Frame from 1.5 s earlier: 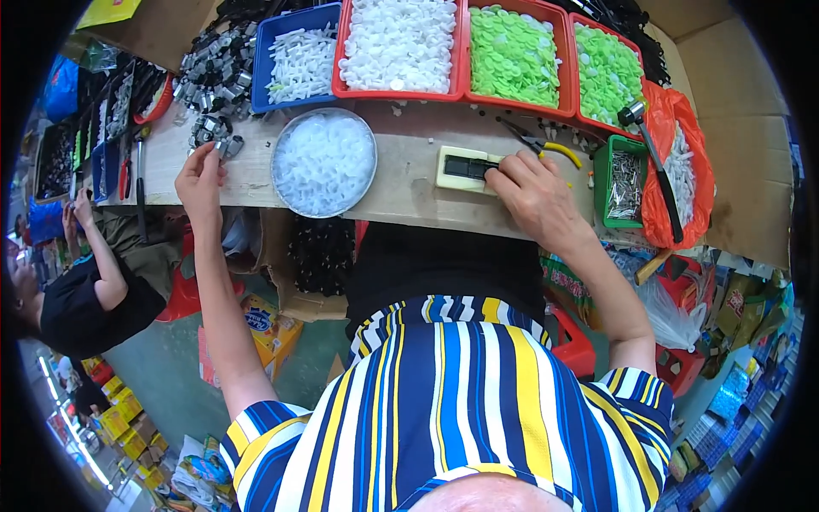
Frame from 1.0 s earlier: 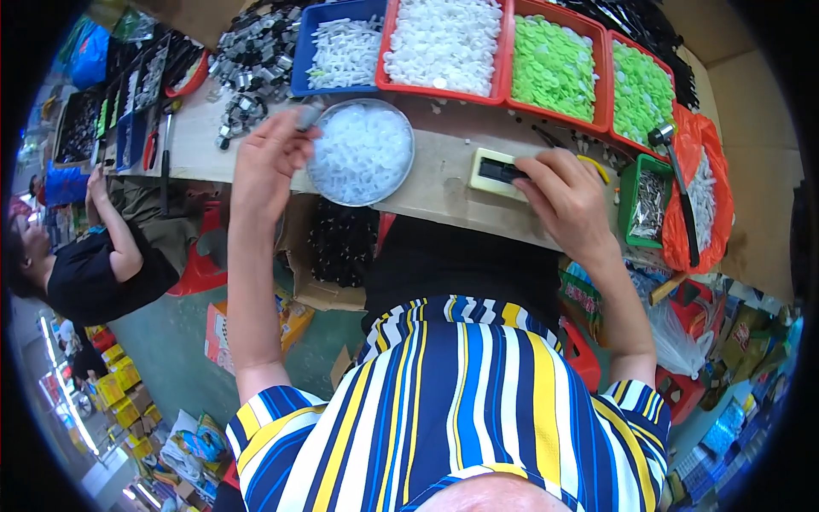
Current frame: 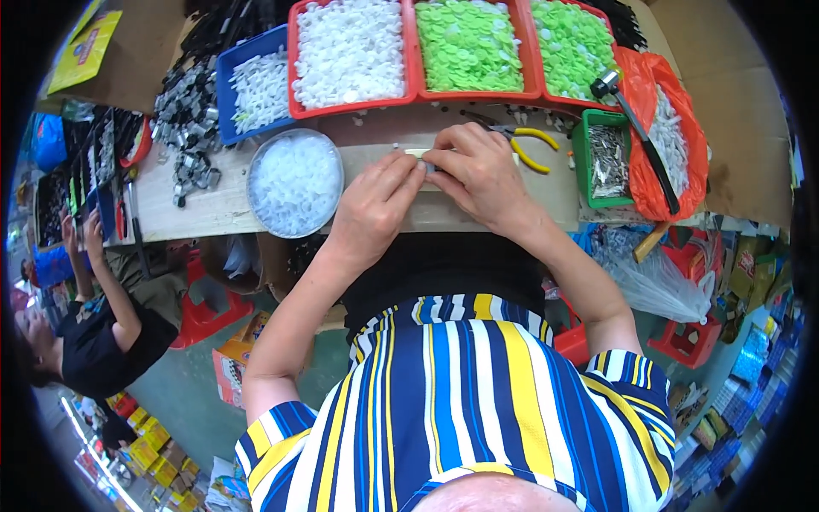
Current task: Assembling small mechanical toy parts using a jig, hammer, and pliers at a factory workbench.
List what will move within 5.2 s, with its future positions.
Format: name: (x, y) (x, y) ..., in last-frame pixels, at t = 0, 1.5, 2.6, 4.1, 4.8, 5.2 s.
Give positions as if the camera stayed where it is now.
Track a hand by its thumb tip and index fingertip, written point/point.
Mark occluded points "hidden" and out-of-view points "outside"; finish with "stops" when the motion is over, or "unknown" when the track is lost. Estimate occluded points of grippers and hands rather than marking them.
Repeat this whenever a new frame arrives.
small white plastic gear: hidden hidden (435, 146) (454, 175) (441, 168) (439, 168)
thin metal axle pin: hidden hidden (444, 151) (455, 167) hidden hidden
left hand: (408, 188)/(419, 167) (343, 60)/(346, 57) (417, 141)/(415, 129) (457, 189)/(453, 155) (435, 197)/(442, 175) (435, 197)/(440, 174)
right hand: (430, 179)/(434, 162) (601, 155)/(603, 149) (455, 159)/(454, 148) (464, 178)/(471, 167) (455, 171)/(458, 162) (454, 171)/(454, 158)

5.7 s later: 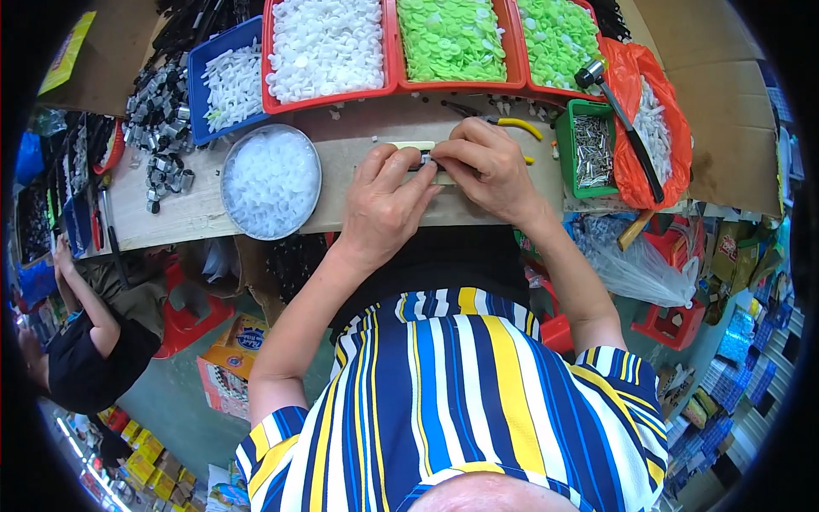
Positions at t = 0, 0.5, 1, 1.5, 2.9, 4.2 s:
green plastic gear: hidden hidden hidden hidden (466, 114) (436, 159)
left hand: (426, 190)/(429, 167) (418, 187)/(425, 166) (429, 157)/(429, 142) (434, 48)/(434, 48) (450, 128)/(457, 119) (421, 182)/(421, 153)
right hand: (443, 164)/(440, 154) (442, 163)/(439, 151) (582, 139)/(585, 130) (588, 146)/(591, 143) (475, 129)/(480, 129) (447, 169)/(449, 163)

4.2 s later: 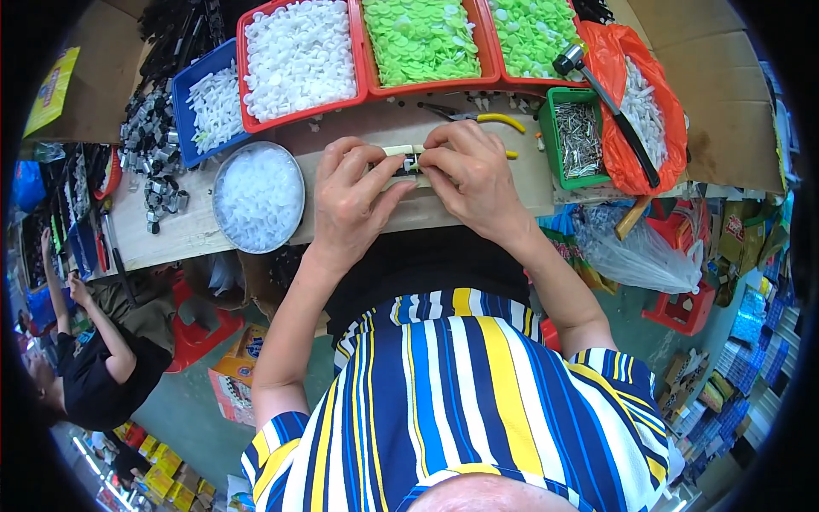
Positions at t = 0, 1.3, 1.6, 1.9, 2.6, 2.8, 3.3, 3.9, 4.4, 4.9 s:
green plastic gear: hidden hidden hidden hidden (493, 102) (488, 118) (492, 129) (463, 149) (423, 160) (420, 162)
thin metal axle pin: hidden hidden hidden hidden (530, 116) (504, 116) (500, 130) (466, 147) hidden hidden
left hand: (403, 187)/(400, 158) (428, 165)/(431, 145) (502, 82)/(498, 75) (509, 63)/(502, 58) (476, 94)/(483, 99) (468, 111)/(480, 114) (471, 126)/(482, 117) (466, 174)/(463, 135) (408, 193)/(410, 167) (411, 195)/(418, 173)
right hand: (428, 171)/(429, 165) (572, 140)/(577, 134) (571, 136)/(575, 134) (566, 130)/(570, 125) (544, 118)/(546, 108) (507, 124)/(516, 114) (498, 136)/(506, 123) (473, 157)/(481, 147) (438, 166)/(442, 159) (440, 169)/(436, 157)

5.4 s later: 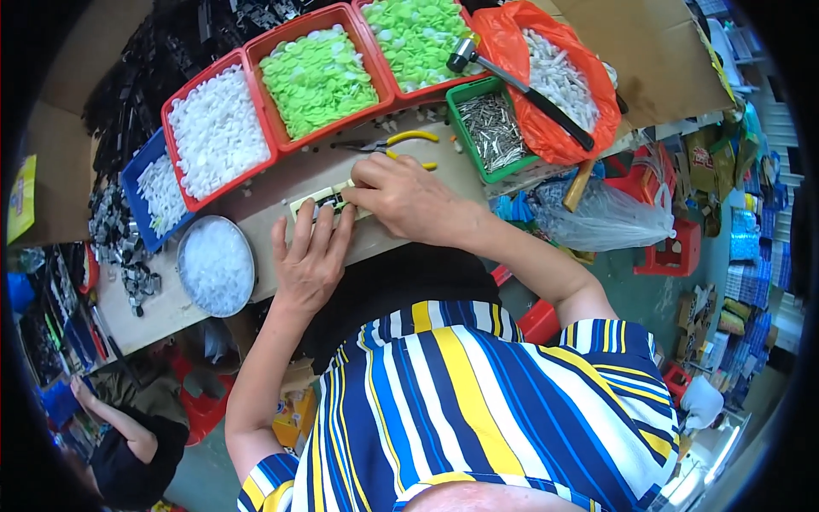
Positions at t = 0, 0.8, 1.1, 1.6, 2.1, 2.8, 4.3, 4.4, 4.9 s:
slim white plastic lever: hidden hidden hidden hidden (178, 228) (226, 224) (324, 204) (324, 204) (342, 205)
wider white plastic lever: hidden hidden hidden hidden (530, 62) (343, 167) (351, 190) (349, 192) (365, 190)
left hand: (340, 233)/(346, 208) (278, 221)/(266, 202) (163, 198)/(154, 186) (155, 186)/(150, 185) (169, 220)/(166, 216) (202, 235)/(201, 225) (303, 198)/(309, 191) (302, 196)/(310, 189) (339, 213)/(331, 189)
right hand: (370, 207)/(355, 194) (549, 89)/(550, 72) (562, 85)/(552, 60) (563, 69)/(563, 61) (532, 63)/(531, 53) (356, 168)/(350, 150) (364, 210)/(350, 180) (364, 210)/(352, 182) (385, 206)/(374, 176)

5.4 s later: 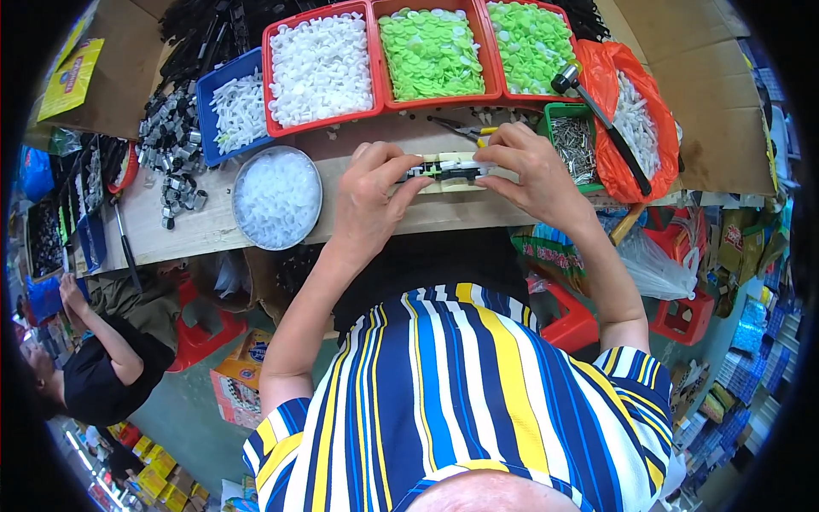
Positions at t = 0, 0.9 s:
slim white plastic lever: (431, 177) (446, 169)

